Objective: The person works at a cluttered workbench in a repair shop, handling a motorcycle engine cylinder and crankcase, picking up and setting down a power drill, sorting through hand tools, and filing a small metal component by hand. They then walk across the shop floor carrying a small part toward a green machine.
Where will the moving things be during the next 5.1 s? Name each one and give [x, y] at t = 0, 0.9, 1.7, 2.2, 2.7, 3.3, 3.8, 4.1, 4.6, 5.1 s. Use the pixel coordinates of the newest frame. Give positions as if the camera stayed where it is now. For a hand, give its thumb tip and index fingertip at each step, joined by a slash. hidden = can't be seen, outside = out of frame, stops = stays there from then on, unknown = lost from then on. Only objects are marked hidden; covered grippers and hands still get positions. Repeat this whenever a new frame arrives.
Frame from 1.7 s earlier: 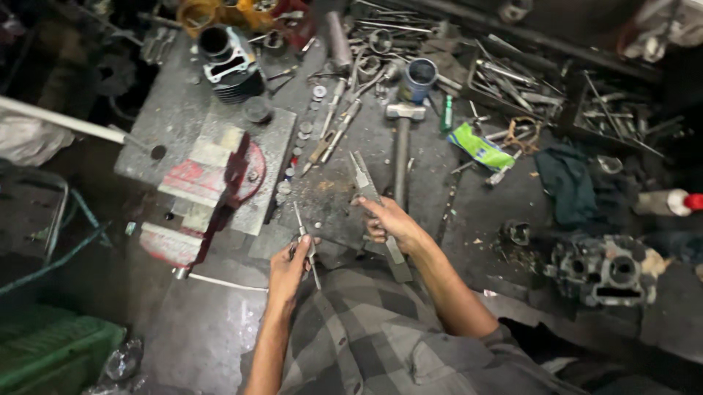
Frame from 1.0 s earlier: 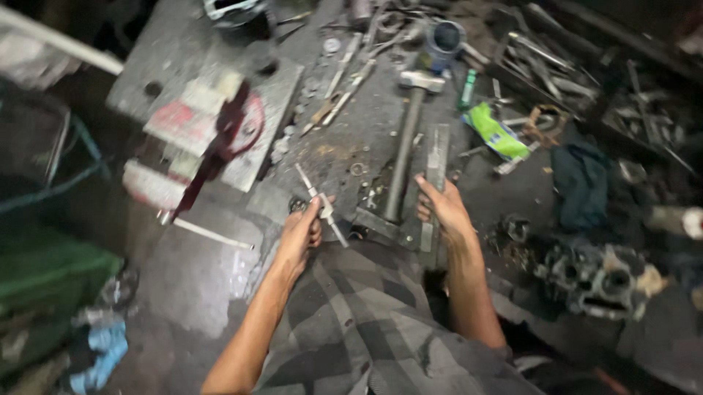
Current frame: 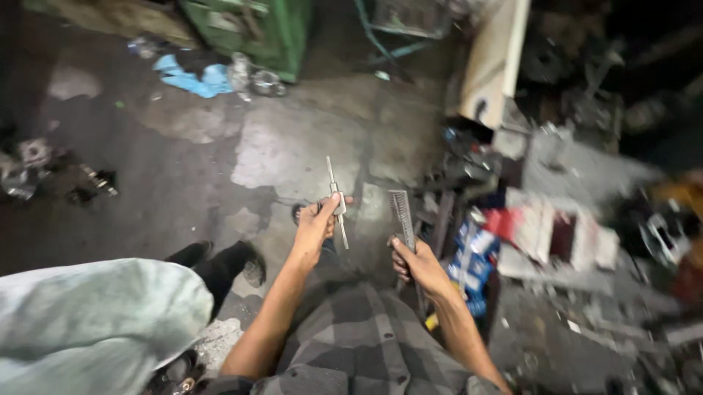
flat metal file: [408, 236] [243, 54] [76, 30] outside outside outside outside outside outside outside
small silver tap wrench: [337, 202] [163, 112] outside outside hidden hidden hidden hidden outside outside
thin drill bit: hidden [153, 124] outside outside hidden hidden hidden hidden hidden hidden
left hand: [336, 198]/[349, 203] [150, 102]/[166, 111] outside outside outside outside outside outside outside outside
right hand: [394, 241]/[392, 248] [180, 43]/[195, 48] outside/[23, 4] outside outside outside outside outside outside outside

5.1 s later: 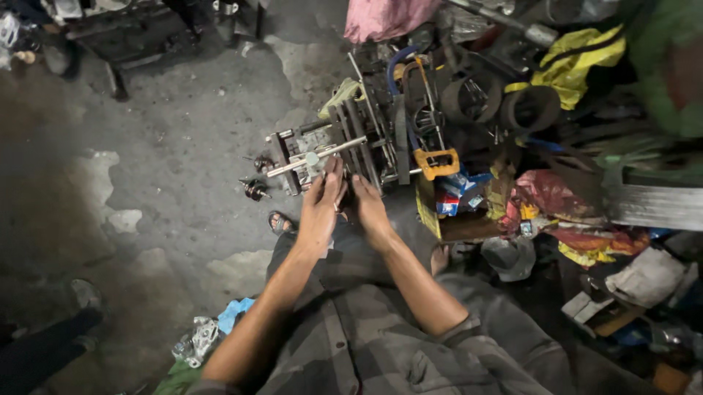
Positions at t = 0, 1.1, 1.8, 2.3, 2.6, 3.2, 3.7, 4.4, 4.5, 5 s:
small silver tap wrench: [342, 195] [379, 165] hidden hidden hidden hidden hidden hidden hidden hidden
thin drill bit: hidden hidden [181, 262] [73, 285] [48, 261] [88, 142] outside outside outside outside
left hand: [333, 176]/[337, 160] [277, 247]/[280, 243] [191, 274]/[177, 256] [65, 295]/[69, 284] [29, 274]/[35, 264] [70, 151]/[77, 146] outside outside outside outside
right hand: [354, 174]/[341, 178] [372, 161]/[372, 152] [180, 270]/[192, 262] [74, 283]/[96, 274] [57, 260]/[76, 247] [97, 140]/[109, 139] outside outside outside outside

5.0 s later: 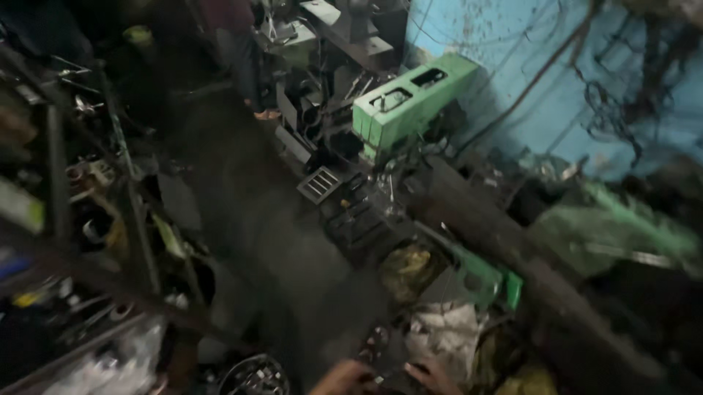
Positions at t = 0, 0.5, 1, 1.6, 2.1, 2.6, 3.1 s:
thin drill bit: [384, 376] [341, 231] [323, 162] hidden hidden hidden hidden
left hand: [380, 372]/[382, 366] [337, 237]/[336, 237] [325, 164]/[321, 166] [345, 128]/[335, 129] [323, 167]/[316, 174] [323, 176]/[319, 182] [308, 233]/[298, 238]
right hand: [401, 357]/[404, 368] [382, 173]/[381, 177] [347, 109]/[351, 103] [347, 125]/[352, 122] [346, 123]/[350, 121] [348, 129]/[348, 116] [335, 329]/[347, 332]

